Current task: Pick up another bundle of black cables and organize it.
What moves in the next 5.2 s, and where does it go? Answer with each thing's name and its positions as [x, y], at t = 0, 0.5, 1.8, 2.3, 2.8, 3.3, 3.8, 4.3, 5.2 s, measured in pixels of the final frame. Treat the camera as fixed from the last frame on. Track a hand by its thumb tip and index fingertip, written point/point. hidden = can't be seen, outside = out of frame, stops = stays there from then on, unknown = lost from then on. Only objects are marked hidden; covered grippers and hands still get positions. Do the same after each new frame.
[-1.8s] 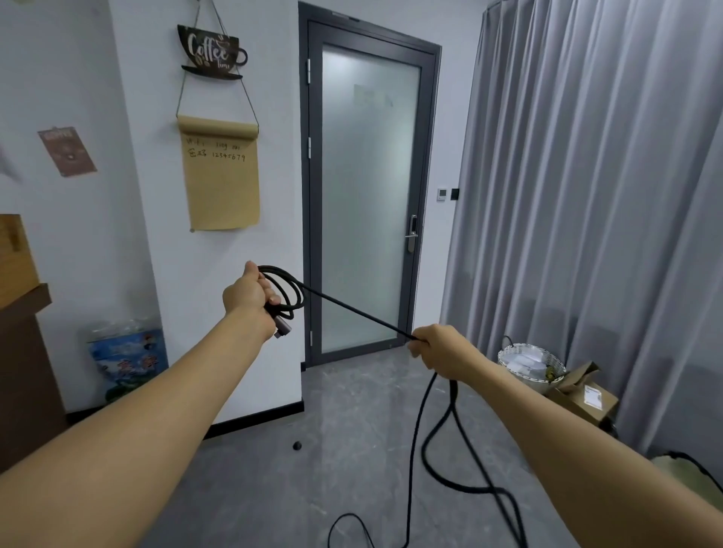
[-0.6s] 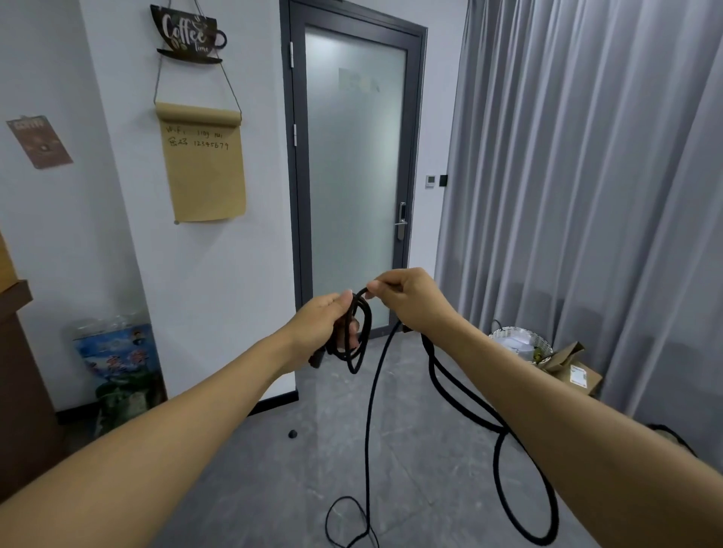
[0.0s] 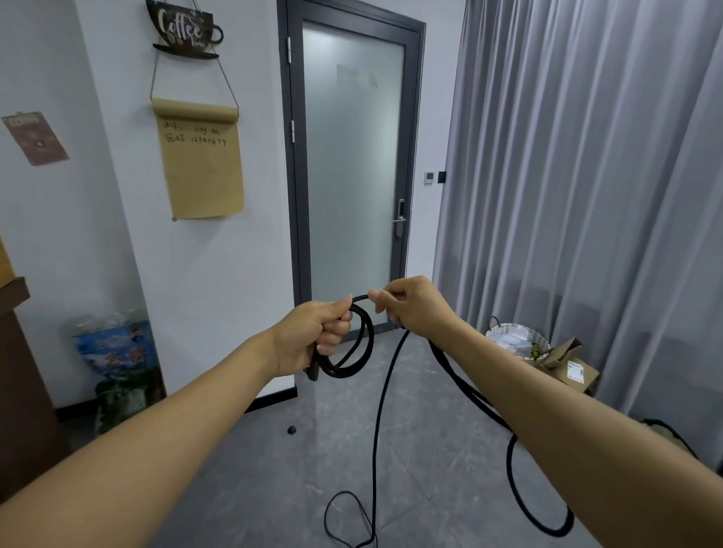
long black cable: [367, 328] [308, 317] [350, 283] [293, 289] [280, 296] [260, 299] [351, 273] [279, 272] [365, 339]
left hand: [353, 295]/[342, 319] [290, 285]/[285, 303] [328, 248]/[323, 270] [265, 267]/[263, 277] [245, 275]/[251, 284] [219, 279]/[231, 288] [315, 243]/[312, 256] [247, 240]/[260, 261] [359, 299]/[347, 319]
right hand: [366, 287]/[377, 311] [408, 346]/[428, 364] [363, 298]/[362, 317] [412, 319]/[418, 344] [421, 372]/[456, 387] [477, 348]/[485, 369] [357, 332]/[349, 327] [384, 319]/[374, 333] [349, 306]/[369, 313]

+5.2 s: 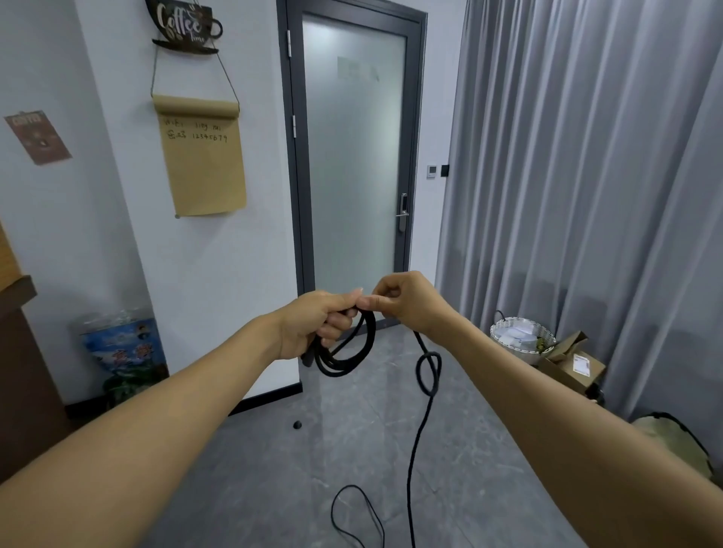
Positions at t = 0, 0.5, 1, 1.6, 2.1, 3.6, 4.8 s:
long black cable: [369, 332] [329, 321] [281, 320] [300, 298] [300, 270] [376, 305] [305, 286]
left hand: [363, 292]/[350, 313] [326, 292]/[316, 301] [274, 289]/[268, 300] [291, 265]/[280, 277] [290, 238]/[276, 249] [338, 257]/[343, 290] [303, 255]/[300, 275]
right hand: [353, 299]/[373, 307] [375, 336]/[395, 352] [402, 362]/[410, 377] [396, 263]/[387, 281] [410, 301]/[412, 324] [359, 252]/[376, 282] [333, 298]/[341, 310]

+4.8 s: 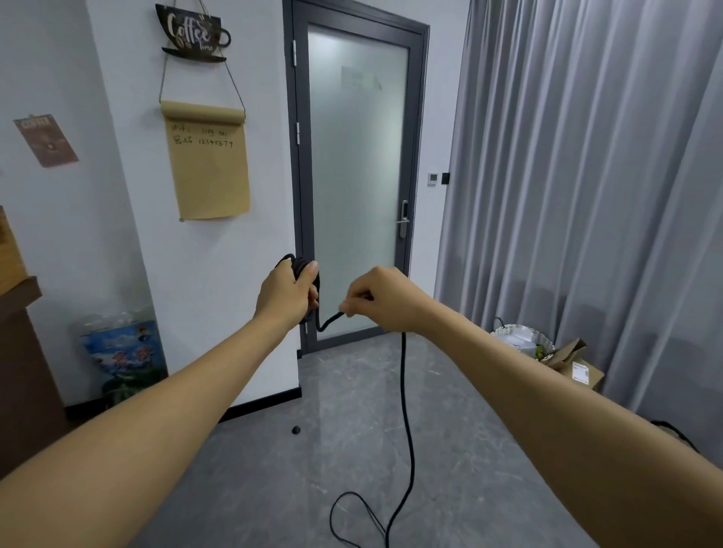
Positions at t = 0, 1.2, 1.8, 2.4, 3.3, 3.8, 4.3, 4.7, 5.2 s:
long black cable: [314, 289] [325, 307] [298, 296] [364, 311] [307, 304] [291, 291] [342, 314] [359, 327] [366, 336]
left hand: [312, 258]/[308, 278] [297, 273]/[283, 289] [289, 264]/[284, 288] [329, 269]/[332, 298] [283, 270]/[270, 282] [286, 258]/[276, 280] [332, 269]/[329, 298] [345, 274]/[350, 302] [356, 301]/[333, 321]
right hand: [341, 300]/[349, 313] [416, 299]/[424, 321] [346, 314]/[348, 320] [339, 260]/[338, 274] [407, 295]/[410, 311] [361, 315]/[368, 322] [336, 283]/[333, 296] [346, 282]/[347, 297] [350, 290]/[368, 303]

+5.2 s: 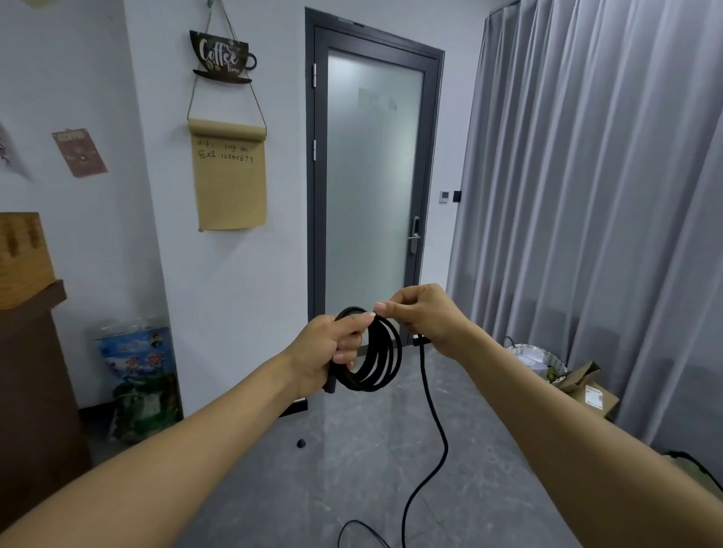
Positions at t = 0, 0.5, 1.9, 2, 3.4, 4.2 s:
long black cable: [384, 348] [281, 323] [372, 350] [370, 345] [354, 343] [353, 351]
left hand: [375, 314]/[354, 332] [264, 293]/[253, 303] [361, 310]/[350, 327] [354, 307]/[345, 325] [346, 301]/[340, 329] [348, 318]/[339, 328]
right hand: [369, 303]/[386, 316] [426, 326]/[428, 335] [356, 301]/[365, 316] [360, 301]/[368, 318] [354, 301]/[353, 312] [378, 315]/[390, 331]

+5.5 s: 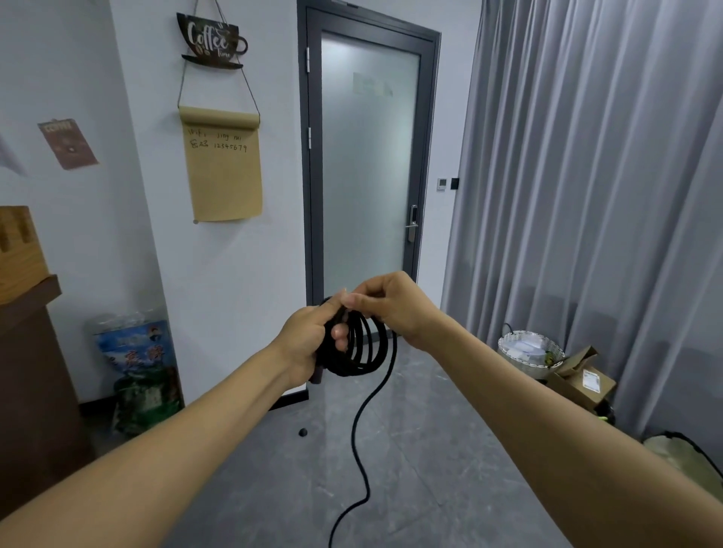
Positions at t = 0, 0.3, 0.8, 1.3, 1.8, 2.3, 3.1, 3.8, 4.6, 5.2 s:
long black cable: [366, 341] [366, 351] [320, 340] [298, 313] [360, 325] [382, 331] [331, 336] [323, 324] [384, 355] [345, 351]
left hand: [348, 287]/[348, 318] [356, 300]/[347, 328] [313, 310]/[302, 322] [286, 285]/[281, 299] [347, 288]/[344, 312] [362, 281]/[363, 311] [315, 301]/[308, 314] [318, 291]/[314, 319] [370, 299]/[364, 329] [330, 318]/[323, 328]
right hand: [340, 295]/[345, 309] [348, 307]/[364, 315] [405, 315]/[414, 332] [421, 323]/[426, 330] [357, 295]/[354, 310] [369, 282]/[371, 299] [398, 316]/[404, 332] [368, 335]/[369, 343] [362, 309]/[374, 320] [419, 328]/[427, 344]

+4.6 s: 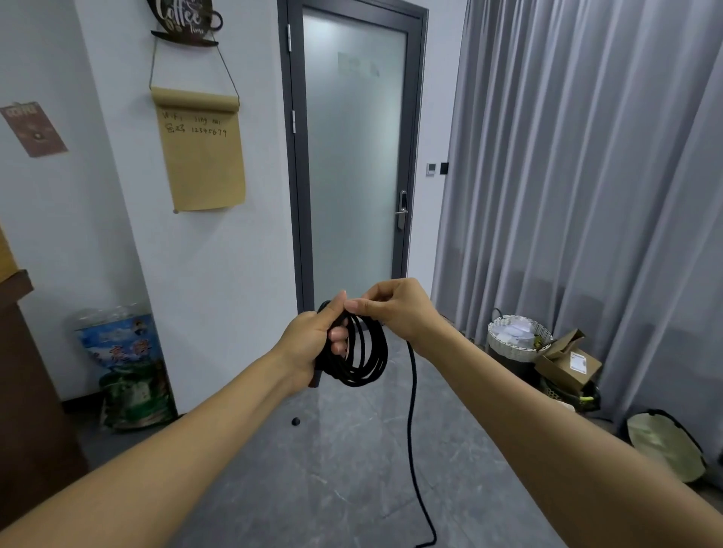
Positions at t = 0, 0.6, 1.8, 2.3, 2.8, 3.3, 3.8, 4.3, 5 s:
long black cable: [366, 349] [327, 344] [368, 340] [362, 350] [335, 350] [260, 338] [309, 329] [368, 347] [337, 349]
left hand: [350, 290]/[344, 321] [311, 310]/[302, 322] [342, 285]/[358, 312] [339, 292]/[341, 327] [320, 306]/[309, 328] [251, 299]/[247, 316] [298, 292]/[299, 323] [348, 294]/[354, 319] [323, 320]/[322, 324]
right hand: [343, 301]/[357, 312] [404, 319]/[413, 335] [357, 286]/[355, 304] [342, 296]/[352, 315] [353, 310]/[363, 333] [413, 321]/[416, 328] [323, 325]/[320, 336] [352, 294]/[351, 309] [382, 315]/[389, 333]

